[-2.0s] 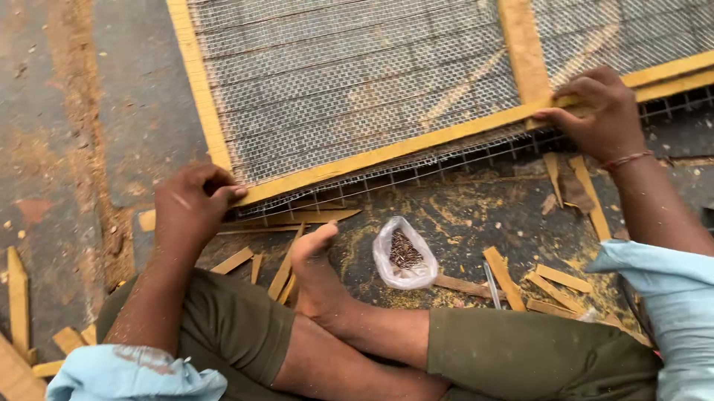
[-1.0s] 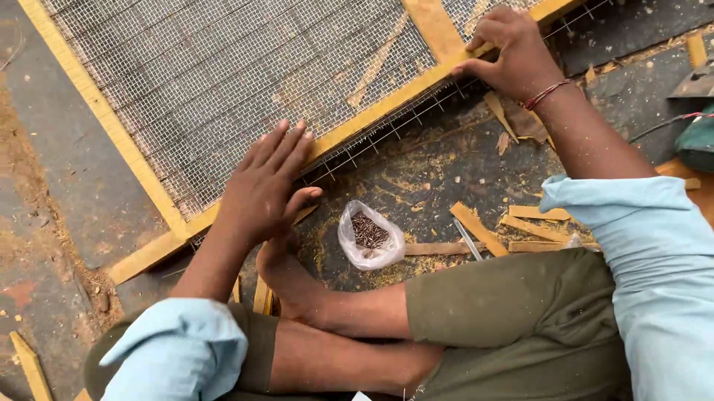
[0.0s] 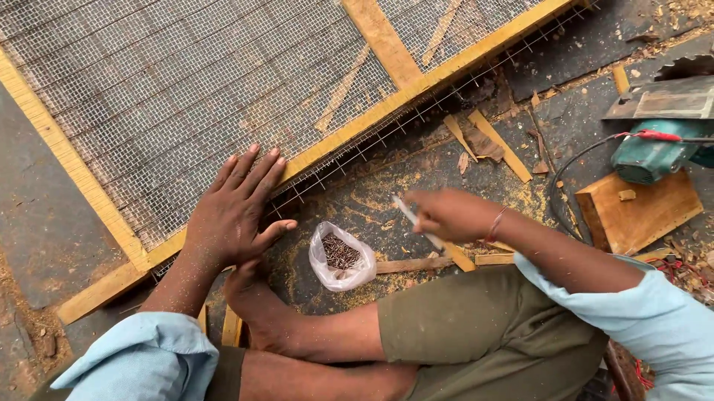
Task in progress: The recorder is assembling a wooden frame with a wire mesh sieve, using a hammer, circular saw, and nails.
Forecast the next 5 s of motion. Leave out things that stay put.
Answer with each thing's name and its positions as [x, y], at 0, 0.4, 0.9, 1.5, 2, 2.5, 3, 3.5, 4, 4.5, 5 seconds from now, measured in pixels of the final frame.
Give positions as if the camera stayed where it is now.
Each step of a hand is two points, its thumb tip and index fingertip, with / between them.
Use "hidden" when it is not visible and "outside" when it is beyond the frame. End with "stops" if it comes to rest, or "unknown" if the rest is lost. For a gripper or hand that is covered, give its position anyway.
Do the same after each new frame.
long thin yellow wooden strip: [310, 156] [319, 158] [323, 155] [321, 154] [320, 153] [320, 152] [314, 152] [313, 142] [314, 144] [310, 147] [288, 164]
white pen: [417, 222] [503, 50] [472, 61] [455, 69] [450, 70] [446, 67] [481, 122] [448, 210] stops
teal circular saw: [664, 128] [664, 128] [664, 128] [664, 128] [664, 128] [664, 128] [664, 128] [664, 128] [669, 136] [632, 107] [612, 119]
right hand: [416, 229]/[405, 209] [468, 44]/[468, 52] [432, 89]/[429, 83] [427, 97]/[427, 95] [426, 96]/[424, 89] [424, 88]/[422, 77] [446, 136]/[440, 132] outside outside outside outside/[703, 56]

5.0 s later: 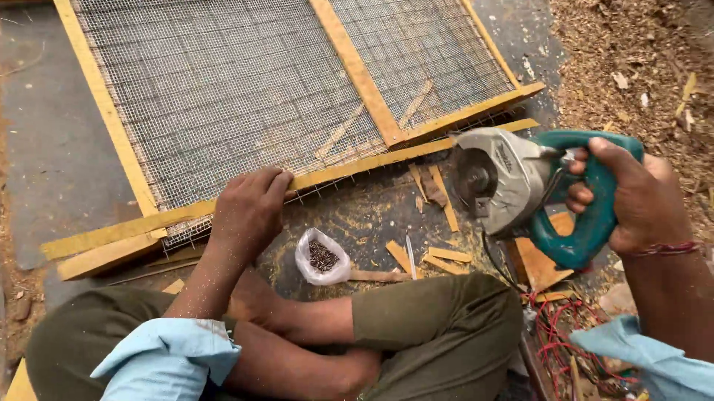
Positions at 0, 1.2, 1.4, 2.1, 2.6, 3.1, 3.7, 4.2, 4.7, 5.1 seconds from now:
long thin yellow wooden strip: [284, 185] [219, 205] [213, 204] [203, 208] [207, 203] [243, 187] [251, 180] [124, 174] [139, 166] [130, 152]
wooden frame with wire mesh: [301, 72] [301, 72] [301, 72] [301, 72] [301, 72] [301, 72] [301, 72] [301, 72] [325, 67] [329, 85]
teal circular saw: [535, 187] [465, 179] [463, 177] [448, 167] [527, 171] [554, 174] [565, 202] stops
left hand: [282, 191]/[287, 173] [286, 194]/[284, 176] [282, 191]/[285, 174] [272, 197]/[280, 178] [282, 190]/[281, 174] [281, 181]/[280, 169] [287, 179]/[287, 166] [204, 145]/[158, 140] [173, 142]/[150, 154] [151, 151]/[128, 161]
right hand: [605, 139]/[585, 153] [482, 133]/[483, 144] [480, 134]/[481, 144] [465, 125]/[466, 134] [577, 141]/[574, 147] [606, 171]/[592, 172] [626, 210]/[611, 204] [488, 130]/[512, 113] [391, 116]/[408, 107] [386, 149]/[403, 131]

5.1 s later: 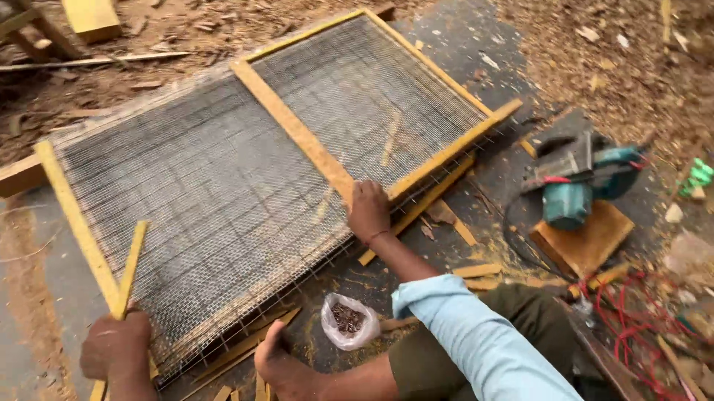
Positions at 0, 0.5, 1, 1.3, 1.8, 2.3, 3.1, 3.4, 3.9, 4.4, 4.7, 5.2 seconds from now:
long thin yellow wooden strip: [117, 317] [212, 311] [274, 247] [268, 249] [236, 285] [233, 285] [234, 280] [243, 278] [228, 294] [209, 295] [206, 298] [218, 300]
wooden frame with wire mesh: [273, 167] [233, 203] stops
ball-peen hammer with wooden handle: [597, 351] [597, 351] [597, 351] [597, 351] [597, 351] [597, 351] [597, 351] [577, 364] [534, 247] [325, 230] [320, 230] [366, 216]
left hand: [135, 308]/[119, 325] [260, 275]/[249, 249] [283, 246]/[273, 225] [290, 246]/[269, 227] [275, 261]/[264, 245] [270, 257]/[267, 242] [277, 253]/[274, 240] [287, 254]/[281, 243] [274, 261]/[270, 259] [259, 262]/[255, 257] [255, 260]/[251, 258] [219, 279]/[212, 261]
right hand: [348, 205]/[357, 182] [317, 213]/[313, 198] [367, 182]/[369, 168] [356, 182]/[357, 167] [339, 194]/[334, 188] [339, 224]/[316, 198] [560, 257]/[576, 234] [547, 341]/[566, 333] [558, 291]/[542, 265] [345, 266]/[341, 218] [337, 264]/[335, 218] [369, 260]/[381, 215]

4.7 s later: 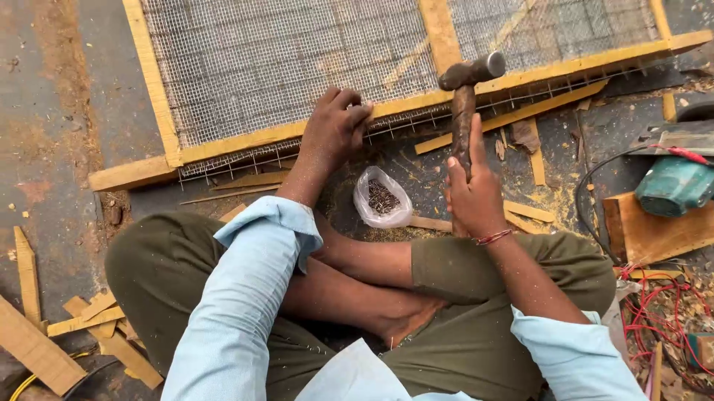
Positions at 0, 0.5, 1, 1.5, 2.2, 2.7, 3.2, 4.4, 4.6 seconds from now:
long thin yellow wooden strip: [307, 127] [318, 135] [318, 135] [283, 138] [289, 133] [298, 132] [310, 139] [302, 139] [300, 139]
ball-peen hammer with wooden handle: [464, 117] [527, 128] [420, 133] [214, 95] [250, 111] [498, 140] [500, 140] [462, 123] [450, 124]
left hand: [371, 116]/[367, 112] [332, 115]/[334, 92] [160, 142]/[94, 90] [166, 156]/[135, 107] [166, 156]/[138, 110] [287, 144]/[285, 90] [358, 137]/[364, 116] [344, 144]/[363, 114] [340, 143]/[360, 116]
right hand: [451, 164]/[479, 115] [489, 176]/[541, 137] [428, 177]/[451, 113] [276, 139]/[240, 68] [308, 161]/[287, 87] [486, 171]/[528, 124] [486, 172]/[521, 130] [450, 167]/[480, 118] [442, 170]/[463, 119]

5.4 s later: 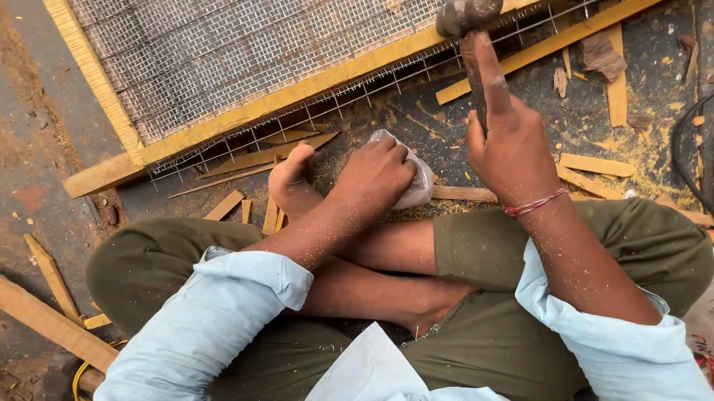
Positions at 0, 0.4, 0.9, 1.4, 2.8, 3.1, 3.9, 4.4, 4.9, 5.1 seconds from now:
ball-peen hammer with wooden handle: [475, 61] [480, 67] [477, 66] [474, 66] [529, 45] [503, 60] [551, 35] [545, 37] [462, 68] [541, 32]
left hand: [400, 180]/[400, 173] [398, 177]/[400, 171] [401, 179]/[407, 166] [410, 32]/[404, 28] [428, 34]/[417, 9] [430, 35]/[419, 10] [415, 28]/outside [394, 26]/outside [393, 37]/outside [391, 30]/outside
right hand: [471, 118]/[489, 38] [476, 118]/[499, 49] [475, 122]/[492, 44] [469, 121]/[489, 43] [494, 104]/[557, 20] [481, 114]/[527, 31] [496, 103]/[566, 19] [499, 111]/[549, 44] [474, 99]/[499, 34] [480, 94]/[515, 26]

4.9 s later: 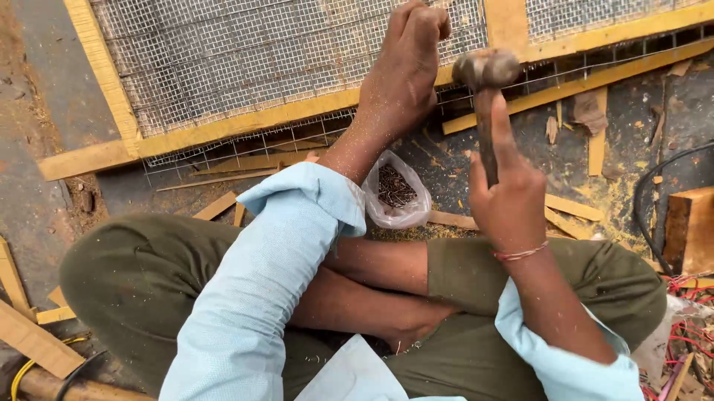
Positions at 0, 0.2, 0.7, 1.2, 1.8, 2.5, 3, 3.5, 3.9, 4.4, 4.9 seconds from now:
long thin yellow wooden strip: [310, 107] [308, 102] [307, 101] [315, 96] [315, 96] [315, 96] [319, 83] [321, 79] [312, 79] [307, 80] [305, 85]
ball-peen hammer with wooden handle: [488, 111] [571, 95] [577, 111] [495, 108] [501, 109] [498, 101] [499, 96] [486, 93] [379, 103] [395, 108] [450, 103]
left hand: [416, 63]/[440, 23] [415, 55]/[437, 20] [411, 63]/[429, 24] [394, 183]/[411, 168] [410, 200]/[414, 181] [363, 149]/[365, 142] [344, 69]/[341, 62] [347, 72]/[342, 61] [336, 71]/[321, 32] [336, 72]/[316, 45] [299, 54]/[288, 29]
right hand: [490, 142]/[534, 89] [498, 139]/[551, 86] [516, 150]/[571, 116] [481, 148]/[518, 89] [483, 153]/[520, 86] [481, 144]/[516, 78] [481, 137]/[515, 80] [469, 139]/[502, 84] [383, 153]/[386, 87] [388, 164]/[405, 101] [405, 155]/[473, 107]

